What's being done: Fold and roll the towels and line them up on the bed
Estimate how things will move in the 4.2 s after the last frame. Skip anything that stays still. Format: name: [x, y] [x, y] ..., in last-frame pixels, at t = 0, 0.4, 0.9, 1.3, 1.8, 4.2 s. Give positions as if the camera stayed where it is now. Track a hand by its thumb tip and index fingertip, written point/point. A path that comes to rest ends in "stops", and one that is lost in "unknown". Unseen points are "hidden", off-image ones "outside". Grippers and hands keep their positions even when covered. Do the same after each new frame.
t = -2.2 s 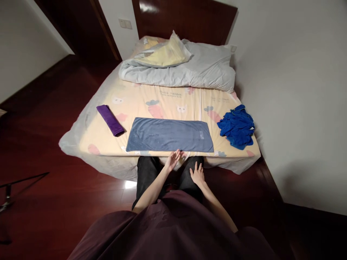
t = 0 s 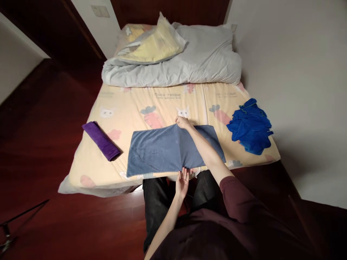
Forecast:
gray-blue towel: [177, 148] [173, 150] [165, 151] [175, 173] [187, 201] [177, 157]
left hand: [180, 172]/[181, 170] [169, 176]/[169, 173] [104, 147]/[109, 142] [66, 146]/[82, 134] [103, 181]/[112, 164] unknown
right hand: [177, 123]/[175, 122] [180, 115]/[179, 115] [209, 113]/[207, 104] [242, 138]/[241, 123] [249, 158]/[244, 146] [202, 170]/[207, 169]

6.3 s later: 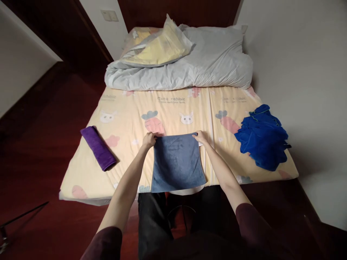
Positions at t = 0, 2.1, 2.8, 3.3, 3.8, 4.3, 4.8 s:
right hand: [192, 135]/[193, 136] [202, 177]/[205, 172] [204, 183]/[206, 178] [202, 170]/[206, 172] [202, 169]/[206, 172] [202, 170]/[206, 172] [204, 156]/[208, 162]

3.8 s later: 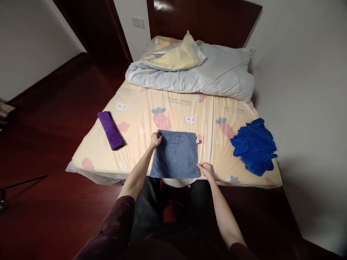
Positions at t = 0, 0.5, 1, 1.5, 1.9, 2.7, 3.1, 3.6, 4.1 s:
left hand: [162, 136]/[161, 132] [163, 135]/[161, 130] [166, 138]/[164, 131] [166, 138]/[164, 131] [166, 138]/[164, 131] [166, 137]/[164, 131] [158, 159]/[157, 150] [147, 186]/[148, 180] [154, 176]/[152, 176]
right hand: [197, 164]/[200, 167] [198, 164]/[201, 167] [202, 152]/[204, 158] [193, 136]/[191, 135] [189, 134]/[188, 132] [188, 137]/[191, 132] [195, 160]/[196, 152] [198, 181]/[198, 175] [199, 176]/[198, 173]

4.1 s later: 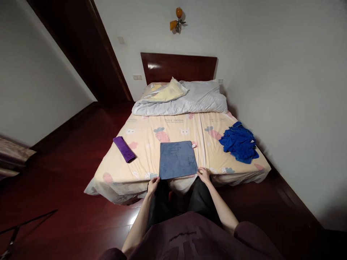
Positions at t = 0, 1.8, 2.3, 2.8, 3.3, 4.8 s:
left hand: [162, 175]/[160, 178] [162, 170]/[161, 170] [162, 169]/[160, 169] [160, 169]/[160, 171] [161, 169]/[160, 170] [163, 177]/[168, 169]
right hand: [198, 172]/[198, 170] [195, 168]/[196, 167] [194, 164]/[195, 164] [196, 165]/[196, 165] [195, 164]/[195, 165] [192, 171]/[187, 165]

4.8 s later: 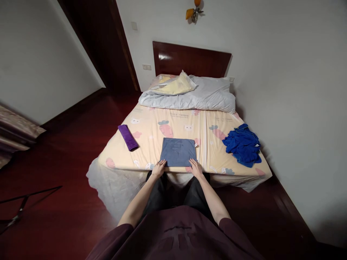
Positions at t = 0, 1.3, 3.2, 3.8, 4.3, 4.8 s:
left hand: [163, 169]/[168, 162] [157, 171]/[165, 165] [160, 164]/[161, 163] stops
right hand: [191, 167]/[188, 161] [197, 170]/[192, 164] [193, 163]/[195, 166] [194, 164]/[195, 166] [194, 164]/[194, 166] [196, 165]/[196, 164]

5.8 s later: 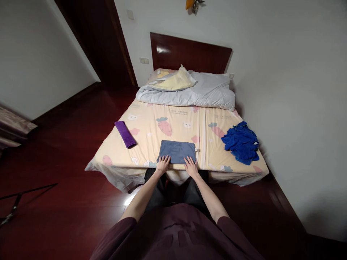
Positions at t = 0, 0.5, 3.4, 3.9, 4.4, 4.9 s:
right hand: [185, 165]/[184, 159] [188, 164]/[187, 160] [193, 162]/[198, 167] [193, 162]/[196, 165] [187, 167]/[185, 161] [186, 164]/[185, 157]

